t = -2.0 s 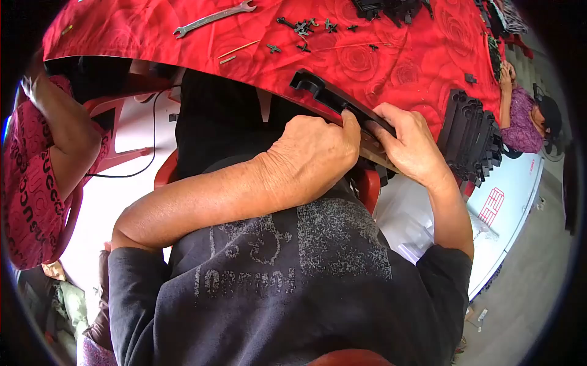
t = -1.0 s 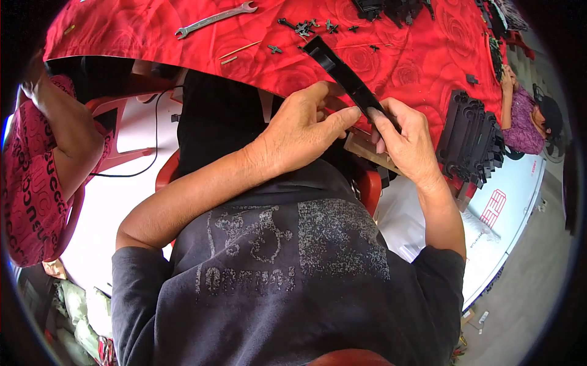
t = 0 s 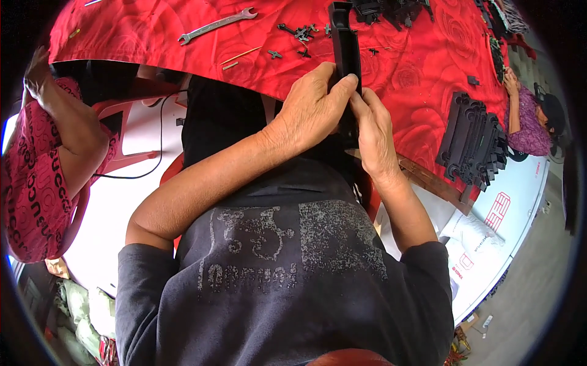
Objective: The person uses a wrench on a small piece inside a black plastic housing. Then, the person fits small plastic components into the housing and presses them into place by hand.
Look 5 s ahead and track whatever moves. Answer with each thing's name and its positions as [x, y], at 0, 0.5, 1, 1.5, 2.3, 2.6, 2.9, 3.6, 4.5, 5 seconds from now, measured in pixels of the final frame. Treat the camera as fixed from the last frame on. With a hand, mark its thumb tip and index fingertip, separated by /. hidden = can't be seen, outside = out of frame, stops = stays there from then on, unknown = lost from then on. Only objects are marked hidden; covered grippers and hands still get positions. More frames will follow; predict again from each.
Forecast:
black plastic housing: [349, 73] [360, 102] [360, 126] [364, 131] [364, 130] [366, 128] [366, 126] [366, 129] [369, 136] [374, 132]
left hand: [353, 82]/[337, 97] [363, 103]/[356, 122] [351, 136]/[346, 149] [350, 137]/[342, 155] [355, 134]/[345, 162] [361, 129]/[345, 165] [363, 125]/[339, 170] [357, 129]/[336, 177] [358, 136]/[346, 161] [364, 134]/[346, 167]
right hand: [355, 90]/[342, 102] [415, 69]/[382, 55] [418, 87]/[397, 62] [422, 95]/[402, 66] [420, 97]/[400, 67] [419, 97]/[397, 65] [416, 98]/[394, 64] [407, 104]/[392, 67] [419, 116]/[404, 76] [420, 114]/[405, 73]

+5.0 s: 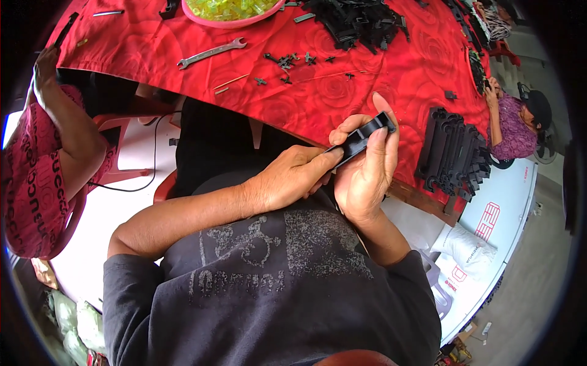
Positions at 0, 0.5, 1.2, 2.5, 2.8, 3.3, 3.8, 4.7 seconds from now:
black plastic housing: [348, 149] [341, 148] [336, 157] [344, 155] stops
left hand: [339, 151]/[325, 183] [334, 152]/[320, 187] [317, 171]/[321, 167] [327, 167]/[329, 171] [327, 168]/[329, 174] [325, 171]/[331, 169] [325, 171]/[331, 168] [327, 167]/[328, 176]
right hand: [388, 129]/[375, 94] [378, 126]/[364, 91] [391, 125]/[379, 95] [401, 121]/[392, 90] [402, 122]/[392, 91] [407, 124]/[395, 91] [399, 123]/[390, 88] [400, 122]/[387, 88]

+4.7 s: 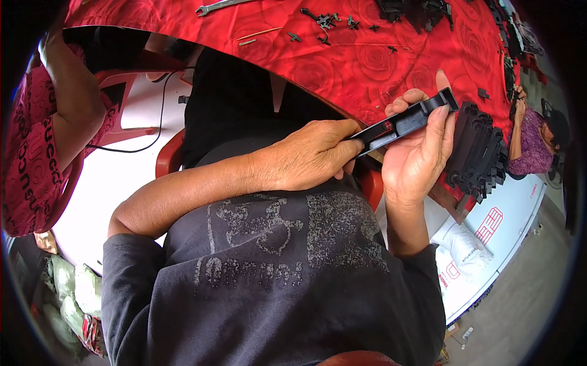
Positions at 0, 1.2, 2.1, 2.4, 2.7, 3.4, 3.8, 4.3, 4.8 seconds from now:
black plastic housing: [380, 134] [381, 129] [382, 126] [383, 125] [383, 125] [385, 122] [385, 121] [385, 124] [387, 129]
left hand: [360, 142]/[357, 152] [361, 140]/[352, 156] [372, 132]/[356, 153] [376, 130]/[362, 153] [380, 128]/[364, 157] [383, 123]/[356, 163] [380, 122]/[347, 168] [380, 130]/[351, 174] [373, 131]/[354, 175]
right hand: [449, 111]/[437, 71] [446, 104]/[432, 69] [444, 100]/[427, 64] [442, 99]/[425, 64] [442, 101]/[423, 64] [441, 99]/[420, 58] [435, 100]/[417, 59] [432, 107]/[414, 60] [436, 119]/[419, 65]

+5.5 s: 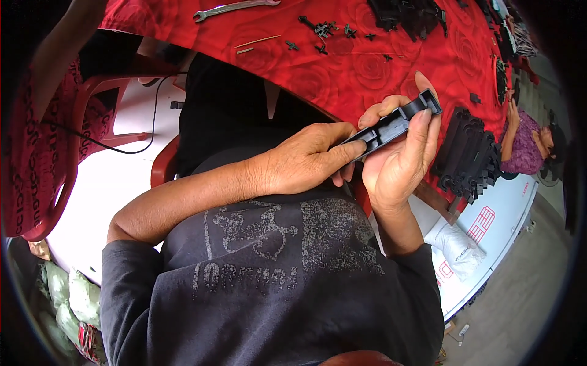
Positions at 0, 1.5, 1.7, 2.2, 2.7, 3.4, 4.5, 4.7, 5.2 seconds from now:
left hand: [365, 144]/[359, 156] [371, 142]/[347, 179] [373, 144]/[346, 182] [368, 143]/[370, 149] [371, 142]/[356, 175] [372, 138]/[357, 164] [370, 144]/[366, 154] [371, 144]/[356, 169] [368, 143]/[354, 171]
right hand: [434, 113]/[415, 72] [433, 122]/[412, 77] [432, 127]/[414, 81] [431, 123]/[411, 77] [428, 124]/[408, 76] [426, 106]/[402, 63] [440, 120]/[420, 77] [440, 124]/[420, 80] [433, 122]/[415, 78]

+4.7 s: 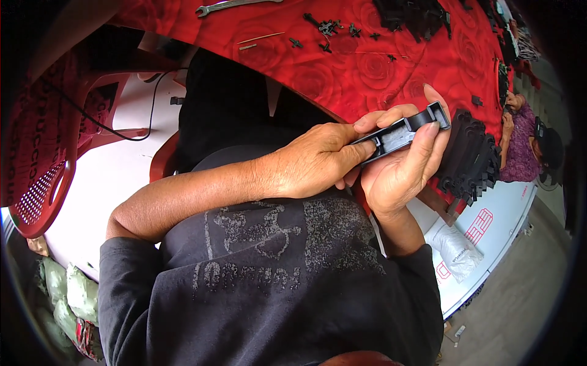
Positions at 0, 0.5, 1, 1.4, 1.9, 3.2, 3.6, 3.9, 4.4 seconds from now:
left hand: [373, 144]/[358, 169] [370, 143]/[356, 171] [369, 142]/[349, 175] [362, 144]/[346, 172] [353, 151]/[372, 126] [370, 137]/[362, 151] [368, 138]/[360, 158] [363, 146]/[353, 166] [357, 148]/[352, 155]
right hand: [444, 126]/[424, 81] [437, 124]/[420, 79] [438, 125]/[421, 78] [432, 124]/[416, 79] [433, 128]/[416, 79] [434, 116]/[414, 76] [431, 118]/[410, 75] [429, 118]/[408, 76] [433, 110]/[414, 77]

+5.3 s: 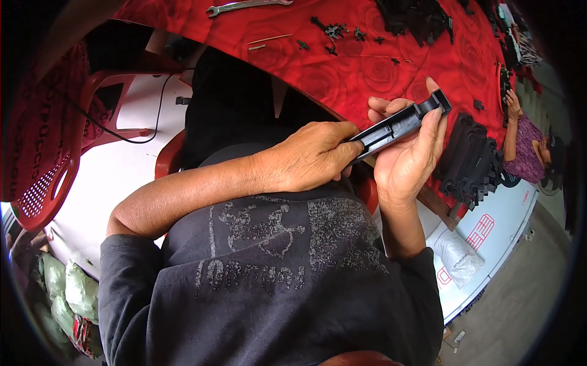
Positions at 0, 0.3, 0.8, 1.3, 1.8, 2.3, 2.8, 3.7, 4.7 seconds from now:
black plastic housing: [380, 136] [380, 137] [376, 132] [377, 117] [372, 115] [372, 105] [372, 129] [374, 106] [369, 102]
silver open-end wrench: [249, 4] [249, 4] [249, 4] [255, 3] [253, 9] [306, 78] [301, 100] [344, 104] hidden
left hand: [359, 145]/[354, 154] [354, 146]/[350, 161] [354, 143]/[353, 154] [256, 5]/outside [248, 10]/[240, 7] [306, 78]/[314, 75] [326, 105]/[331, 86] [335, 109]/[340, 99] [335, 101]/[345, 93]
right hand: [443, 110]/[423, 78] [443, 112]/[424, 79] [431, 105]/[413, 75] [430, 88]/[408, 70] [418, 91]/[383, 74] [404, 90]/[370, 78] [390, 111]/[363, 99] [380, 121]/[373, 102] [382, 104]/[371, 88]

